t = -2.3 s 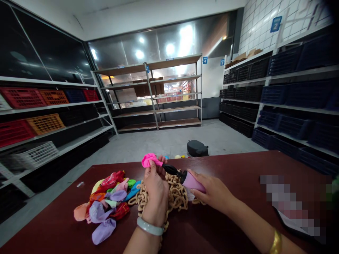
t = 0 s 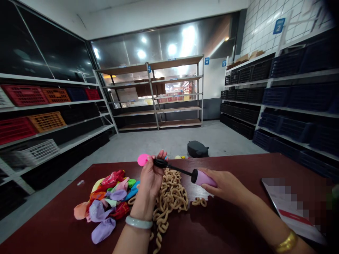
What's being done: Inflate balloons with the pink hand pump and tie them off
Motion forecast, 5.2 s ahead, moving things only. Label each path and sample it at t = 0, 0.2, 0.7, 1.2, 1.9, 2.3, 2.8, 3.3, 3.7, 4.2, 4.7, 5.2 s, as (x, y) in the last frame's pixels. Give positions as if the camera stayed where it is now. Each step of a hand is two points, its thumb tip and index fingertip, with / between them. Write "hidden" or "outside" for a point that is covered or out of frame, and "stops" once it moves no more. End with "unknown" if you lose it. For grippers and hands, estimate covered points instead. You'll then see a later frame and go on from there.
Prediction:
pink balloon: (144, 159) (153, 154) (148, 159) (154, 156) (128, 157) (137, 158) (152, 159) (127, 157) (149, 158) (141, 156) (131, 157) (150, 159)
pink hand pump: (201, 178) (198, 180) (195, 182) (196, 181) (199, 181) (201, 181) (196, 182) (201, 181) (199, 183) (197, 182) (200, 182) (198, 184)
left hand: (153, 155)/(156, 158) (166, 159)/(169, 161) (160, 158)/(163, 163) (170, 161)/(172, 163) (149, 155)/(149, 159) (157, 158)/(157, 161) (172, 162)/(173, 166) (149, 155)/(150, 159) (171, 162)/(172, 166) (164, 159)/(164, 163) (157, 157)/(157, 161) (174, 164)/(175, 167)
right hand: (204, 185)/(199, 170) (200, 187)/(194, 171) (197, 189)/(191, 173) (198, 187)/(193, 173) (200, 188)/(195, 174) (203, 187)/(197, 173) (196, 189)/(192, 176) (203, 188)/(196, 174) (200, 189)/(194, 176) (198, 189)/(193, 174) (202, 188)/(195, 176) (198, 191)/(193, 177)

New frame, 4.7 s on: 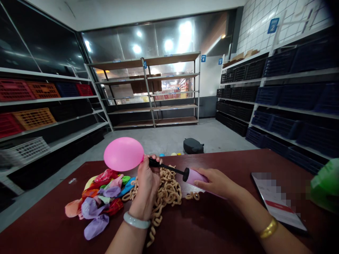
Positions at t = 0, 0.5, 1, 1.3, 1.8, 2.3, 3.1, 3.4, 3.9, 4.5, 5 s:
pink balloon: (124, 154) (144, 156) (111, 156) (127, 153) (139, 151) (108, 157) (132, 151) (105, 155) (139, 154) (102, 159) (136, 155)
pink hand pump: (193, 177) (190, 179) (191, 178) (193, 177) (189, 181) stops
left hand: (150, 154)/(150, 158) (168, 160)/(168, 164) (138, 152)/(140, 156) (153, 154)/(153, 158) (163, 157)/(164, 161) (137, 153)/(138, 156) (157, 155)/(158, 160) (135, 150)/(136, 155) (165, 160)/(166, 163) (135, 153)/(136, 158) (165, 161)/(166, 164)
right hand: (194, 183)/(189, 172) (190, 186)/(186, 173) (194, 185)/(187, 172) (196, 183)/(189, 170) (189, 185)/(184, 172) (194, 186)/(187, 172) (187, 187)/(182, 172) (191, 188)/(185, 174) (188, 187)/(186, 172) (195, 192)/(188, 170) (189, 193)/(184, 172)

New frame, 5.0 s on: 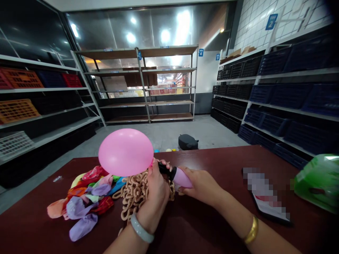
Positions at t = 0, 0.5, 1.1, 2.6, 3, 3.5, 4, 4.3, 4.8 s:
pink balloon: (126, 152) (83, 158) (124, 154) (82, 153) (84, 158) (110, 151) (68, 163) (98, 152) (113, 147)
left hand: (158, 158)/(159, 162) (127, 149)/(129, 154) (159, 158)/(160, 162) (131, 149)/(132, 154) (130, 150)/(133, 155) (153, 156)/(155, 161) (116, 151)/(119, 155) (143, 154)/(145, 157) (149, 155)/(152, 159)

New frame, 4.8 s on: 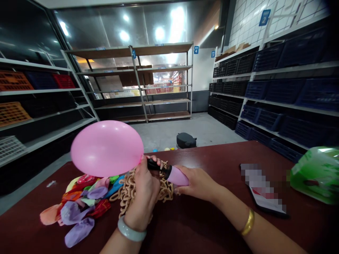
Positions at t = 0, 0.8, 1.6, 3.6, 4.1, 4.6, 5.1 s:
pink balloon: (107, 148) (104, 155) (113, 149) (182, 136) (193, 133) (119, 129) (71, 149)
pink hand pump: (177, 176) (181, 176) (181, 178) (216, 169) stops
left hand: (146, 154)/(149, 158) (149, 156)/(151, 160) (147, 156)/(151, 159) (185, 171)/(187, 175) (189, 177)/(189, 179) (121, 152)/(124, 155) (100, 155)/(105, 159)
right hand: (177, 192)/(173, 168) (181, 190)/(177, 170) (183, 187)/(173, 167) unknown

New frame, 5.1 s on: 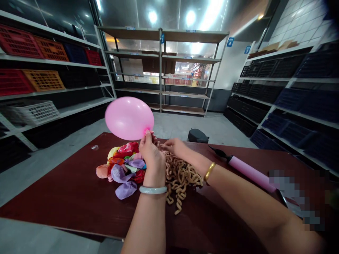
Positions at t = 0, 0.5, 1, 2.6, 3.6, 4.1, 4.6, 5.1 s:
pink balloon: (130, 119) (153, 117) (185, 109) (230, 113) (221, 126) (223, 126) (213, 129) (213, 130)
short tan cord piece: hidden (200, 140) (191, 145) (218, 145) (210, 148) (212, 150) stops
left hand: (150, 130)/(152, 134) (170, 131)/(168, 134) (191, 137)/(188, 140) (214, 139)/(211, 139) (210, 145)/(208, 147) (211, 145)/(211, 149) (215, 149)/(215, 151) (217, 149)/(219, 149)
right hand: (162, 148)/(164, 151) (206, 125)/(202, 128) (194, 143)/(194, 145) unknown

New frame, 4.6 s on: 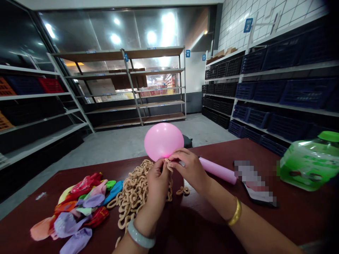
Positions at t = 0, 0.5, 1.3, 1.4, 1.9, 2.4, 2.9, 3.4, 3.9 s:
pink balloon: (164, 142) (165, 142) (164, 141) (163, 140) (164, 138) (167, 136) (162, 137) (163, 138) (162, 129)

